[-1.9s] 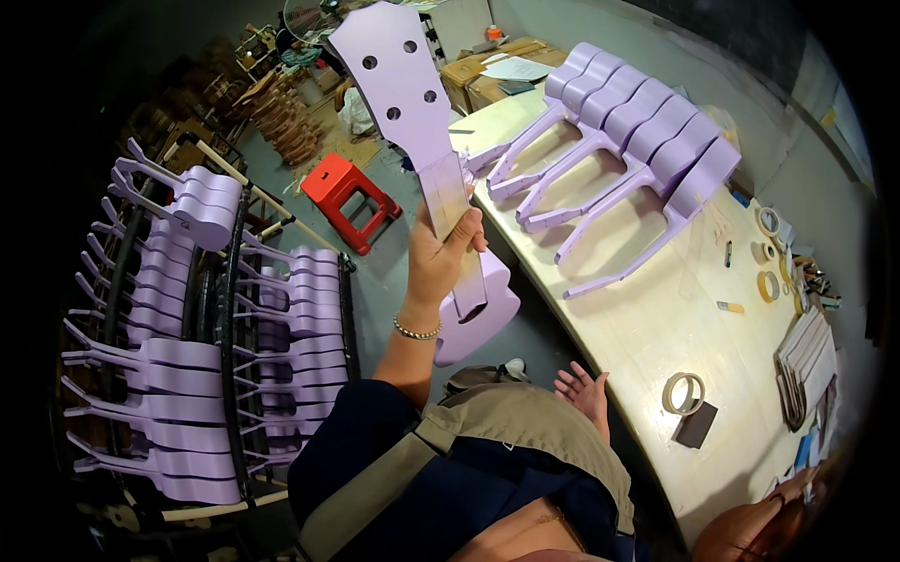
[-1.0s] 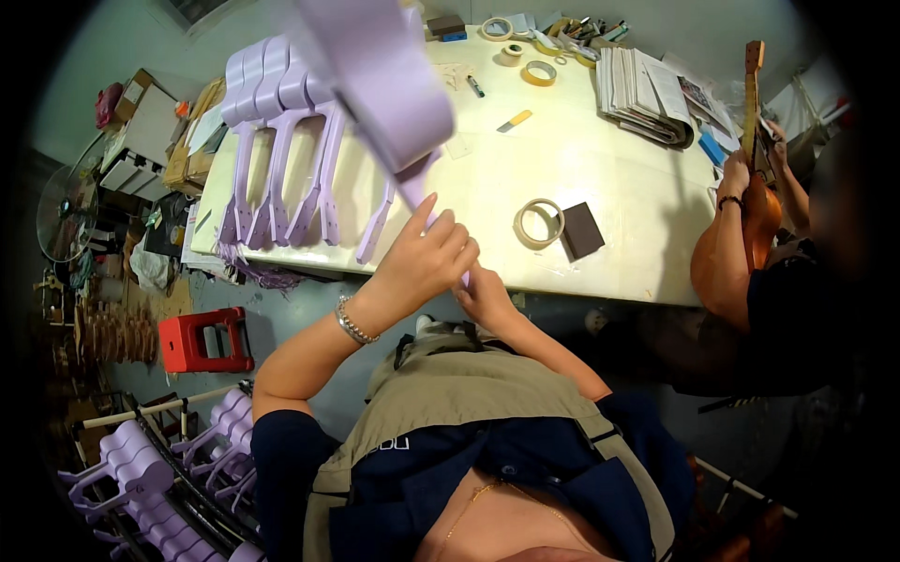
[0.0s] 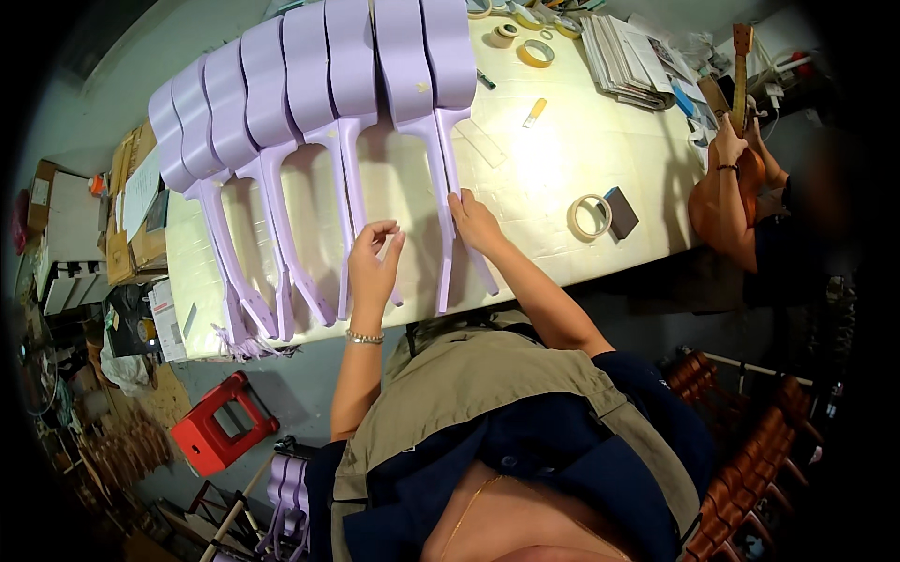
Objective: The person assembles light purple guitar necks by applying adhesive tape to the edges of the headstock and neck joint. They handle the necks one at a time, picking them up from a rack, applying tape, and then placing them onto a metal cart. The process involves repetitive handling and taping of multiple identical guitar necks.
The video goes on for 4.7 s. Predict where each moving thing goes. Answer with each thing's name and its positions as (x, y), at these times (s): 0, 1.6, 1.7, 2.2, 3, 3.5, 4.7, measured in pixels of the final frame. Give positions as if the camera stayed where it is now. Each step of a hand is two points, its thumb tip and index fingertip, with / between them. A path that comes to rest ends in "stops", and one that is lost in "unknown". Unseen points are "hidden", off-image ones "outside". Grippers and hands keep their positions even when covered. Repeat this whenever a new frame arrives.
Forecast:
pair of light purple ukuleles: (426, 105) (740, 504) (705, 499) (666, 455) (730, 388) (778, 319) (781, 336)
pair of light purple ukuleles: (335, 119) (264, 375) (394, 442) (673, 448) (784, 330) (787, 276) (778, 279)
left hand: (398, 233)/(391, 224) (179, 434)/(170, 326) (302, 490)/(250, 374) (676, 457)/(686, 415) (783, 328)/(789, 320) (783, 274)/(786, 267) (765, 282)/(766, 284)

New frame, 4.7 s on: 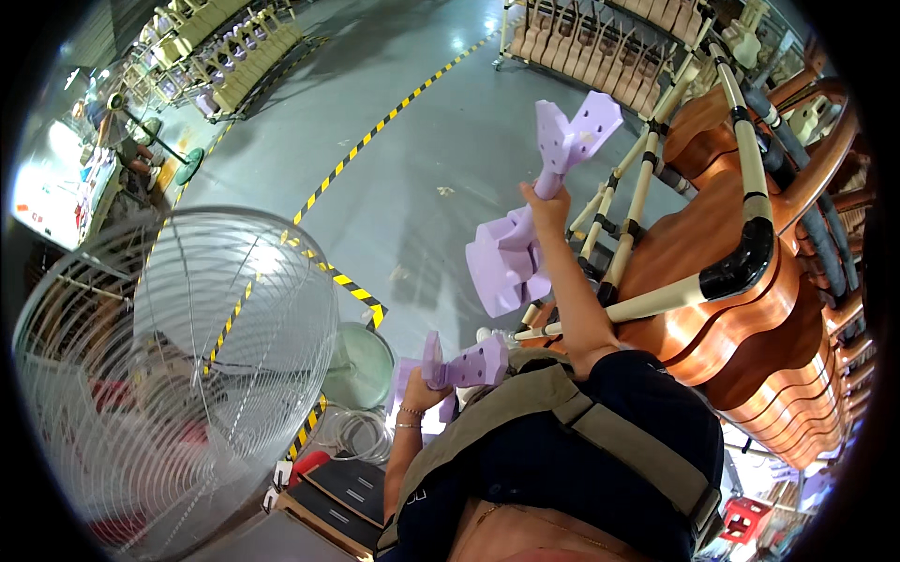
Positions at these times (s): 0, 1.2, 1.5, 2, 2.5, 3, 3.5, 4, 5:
pair of light purple ukuleles: (523, 239) (492, 120) (463, 94) (369, 95) (292, 95) (246, 97) (204, 67) (197, 68) (194, 72)
pair of light purple ukuleles: (433, 379) (361, 193) (346, 181) (316, 204) (276, 212) (224, 209) (195, 173) (181, 176) (176, 162)
left hand: (451, 384)/(446, 371) (374, 177)/(362, 179) (358, 169)/(346, 172) (330, 192)/(324, 203) (285, 201)/(285, 209) (236, 199)/(236, 205) (200, 166)/(200, 171) (187, 170)/(184, 173) (181, 156)/(180, 159)
right hand: (523, 185)/(536, 181) (495, 102)/(502, 100) (454, 87)/(459, 83) (375, 100)/(373, 95) (291, 98)/(290, 94) (241, 98)/(244, 95) (201, 61)/(204, 59) stops

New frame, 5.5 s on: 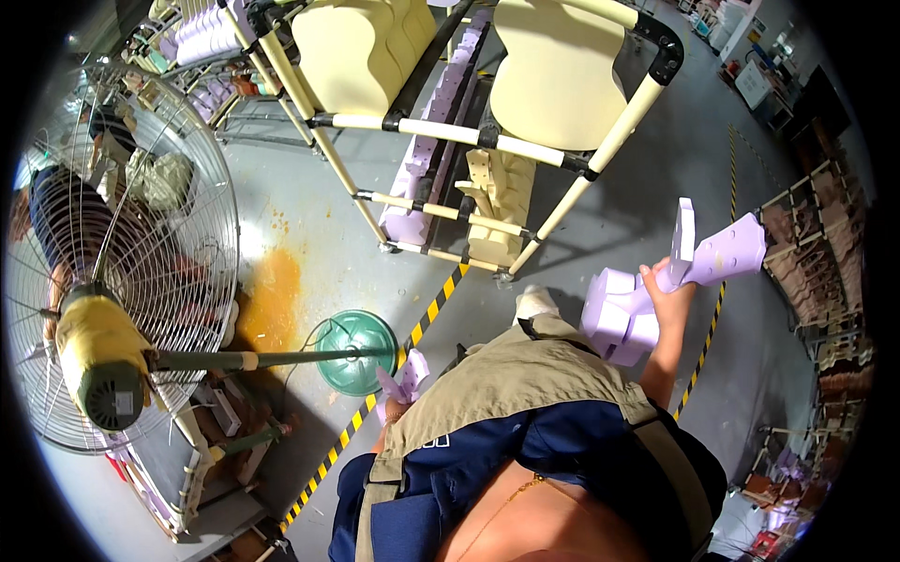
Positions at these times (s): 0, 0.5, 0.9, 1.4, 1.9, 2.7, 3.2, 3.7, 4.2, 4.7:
pair of light purple ukuleles: (640, 302) (649, 291) (599, 294) (465, 343) (269, 488) (126, 463) (114, 435) (123, 425) (128, 417) (128, 417)
pair of light purple ukuleles: (402, 391) (393, 375) (410, 402) (418, 498) outside (125, 519) (111, 455) (117, 443) stops
left hand: (417, 390)/(402, 385) (409, 376)/(393, 366) (426, 395)/(407, 388) (425, 494)/(417, 499) outside (134, 533)/(129, 532) (118, 469)/(113, 469) (136, 466)/(131, 463) (150, 471)/(146, 463) (213, 528)/(205, 520)
right hand: (646, 267)/(658, 272) (658, 259)/(669, 266) (590, 272)/(597, 268) (464, 354)/(456, 350) (273, 498)/(275, 496) (138, 492)/(132, 493) (127, 467)/(125, 469) (150, 464)/(148, 465) (169, 459)/(152, 457) (314, 529)/(321, 522)

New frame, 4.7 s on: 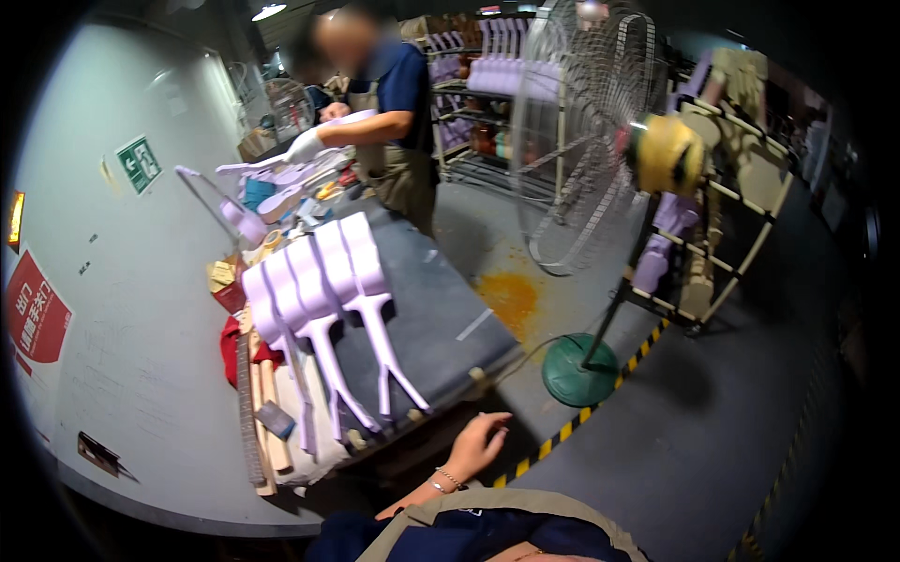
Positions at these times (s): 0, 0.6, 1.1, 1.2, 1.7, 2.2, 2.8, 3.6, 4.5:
left hand: (503, 434)/(506, 415) (742, 458)/(760, 442) (821, 407)/(832, 403) (825, 411)/(835, 408) unknown
right hand: (560, 494)/(566, 489) (666, 509)/(666, 506) (687, 553)/(682, 554) (678, 553)/(668, 553) (779, 497)/(775, 498) (795, 509)/(793, 509) unknown

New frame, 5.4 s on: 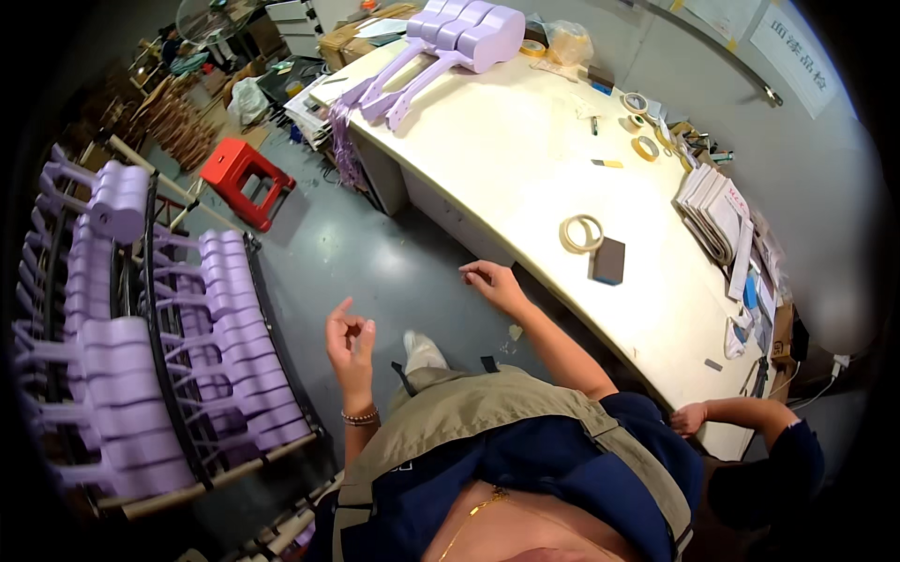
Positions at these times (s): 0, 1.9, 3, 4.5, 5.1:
pair of light purple ukuleles: (464, 49) (478, 116) (351, 457) outside outside
pair of light purple ukuleles: (429, 35) (313, 66) (437, 369) (683, 527) (690, 544)
left hand: (369, 319)/(352, 300) (303, 2)/(325, 1) (407, 400)/(438, 406) (676, 519)/(684, 520) (668, 538)/(671, 538)
right hand: (471, 274)/(465, 267) (470, 1)/outside (350, 466)/(349, 482) outside outside

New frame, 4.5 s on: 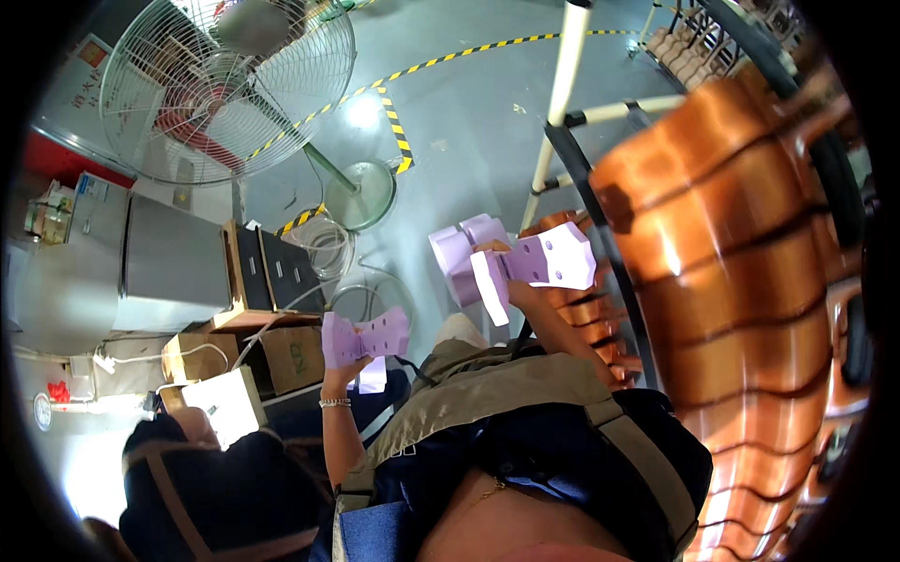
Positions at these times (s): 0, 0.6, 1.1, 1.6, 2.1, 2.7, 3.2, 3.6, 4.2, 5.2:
pair of light purple ukuleles: (489, 260) (497, 84) (544, 66) (550, 50) (497, 31) (404, 3) (374, 1) (341, 1) outside outside
pair of light purple ukuleles: (366, 351) (378, 212) (414, 117) (412, 85) (379, 59) (339, 50) (303, 48) (278, 50) (254, 49) (231, 56)
left hand: (371, 350)/(361, 333) (398, 212)/(395, 199) (431, 116)/(424, 111) (425, 84)/(418, 83) (393, 53)/(385, 58) (344, 46)/(342, 51) (311, 44)/(308, 47) (285, 46)/(282, 49) (256, 47)/(254, 51) (240, 51)/(237, 55)
right hand: (490, 288)/(488, 289) (494, 88)/(502, 75) (540, 62)/(549, 56) (538, 55)/(546, 53) (486, 45)/(489, 43) (400, 9)/(401, 8) (367, 8)/(371, 7) (338, 4)/(338, 3) outside outside

